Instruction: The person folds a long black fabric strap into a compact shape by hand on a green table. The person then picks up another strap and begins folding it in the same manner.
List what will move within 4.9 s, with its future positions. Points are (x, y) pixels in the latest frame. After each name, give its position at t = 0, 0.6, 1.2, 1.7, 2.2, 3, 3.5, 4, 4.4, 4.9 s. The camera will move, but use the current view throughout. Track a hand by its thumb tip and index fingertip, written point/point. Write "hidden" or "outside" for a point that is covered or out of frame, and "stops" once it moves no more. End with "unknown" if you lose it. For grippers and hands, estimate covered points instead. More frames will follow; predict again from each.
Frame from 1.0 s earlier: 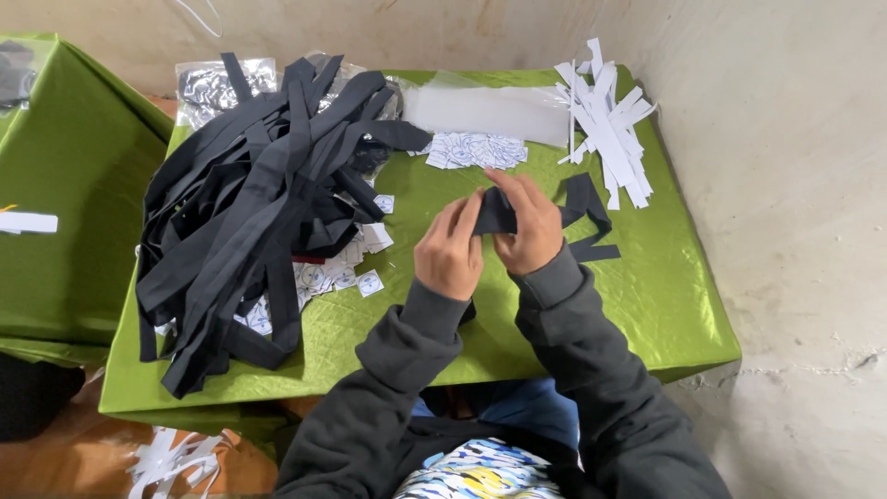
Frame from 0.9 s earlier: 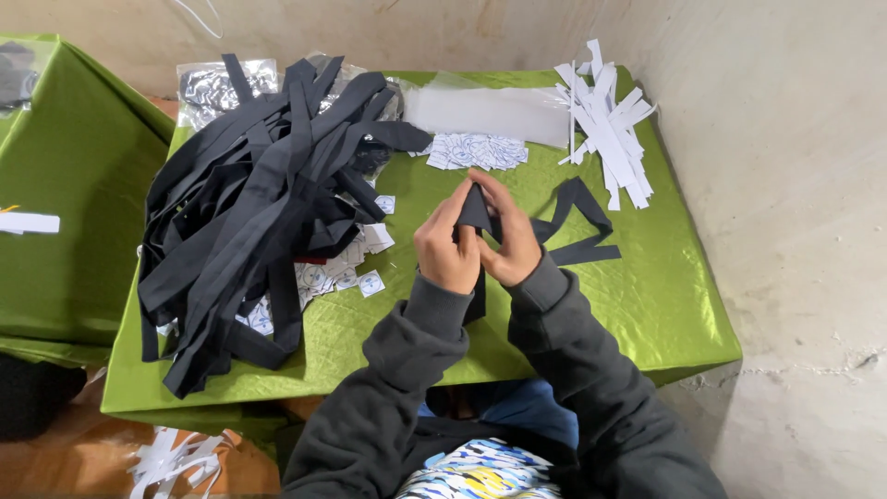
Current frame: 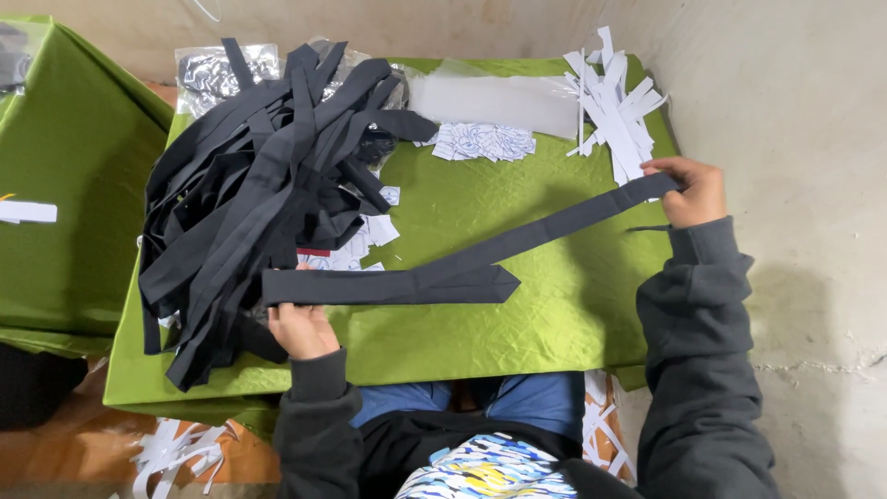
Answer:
long black fabric tie: (450, 270) (430, 289) (381, 289) (432, 277) (446, 293) (392, 311) (381, 311) (432, 287) (438, 294) (455, 287)
left hand: (290, 288)/(283, 271) (336, 298)/(350, 272) (238, 308)/(214, 284) (277, 329)/(284, 294) (284, 346)/(272, 306) (194, 374)/(187, 369) (219, 369)/(186, 347) (263, 346)/(246, 327) (280, 353)/(264, 336) (270, 367)/(263, 341)
right hand: (673, 192)/(644, 167) (496, 295)/(504, 268) (492, 302)/(493, 260) (556, 245)/(558, 227) (609, 248)/(602, 222) (587, 268)/(584, 242) (532, 246)/(547, 223) (595, 220)/(601, 224) (599, 257)/(604, 228) (638, 211)/(654, 198)

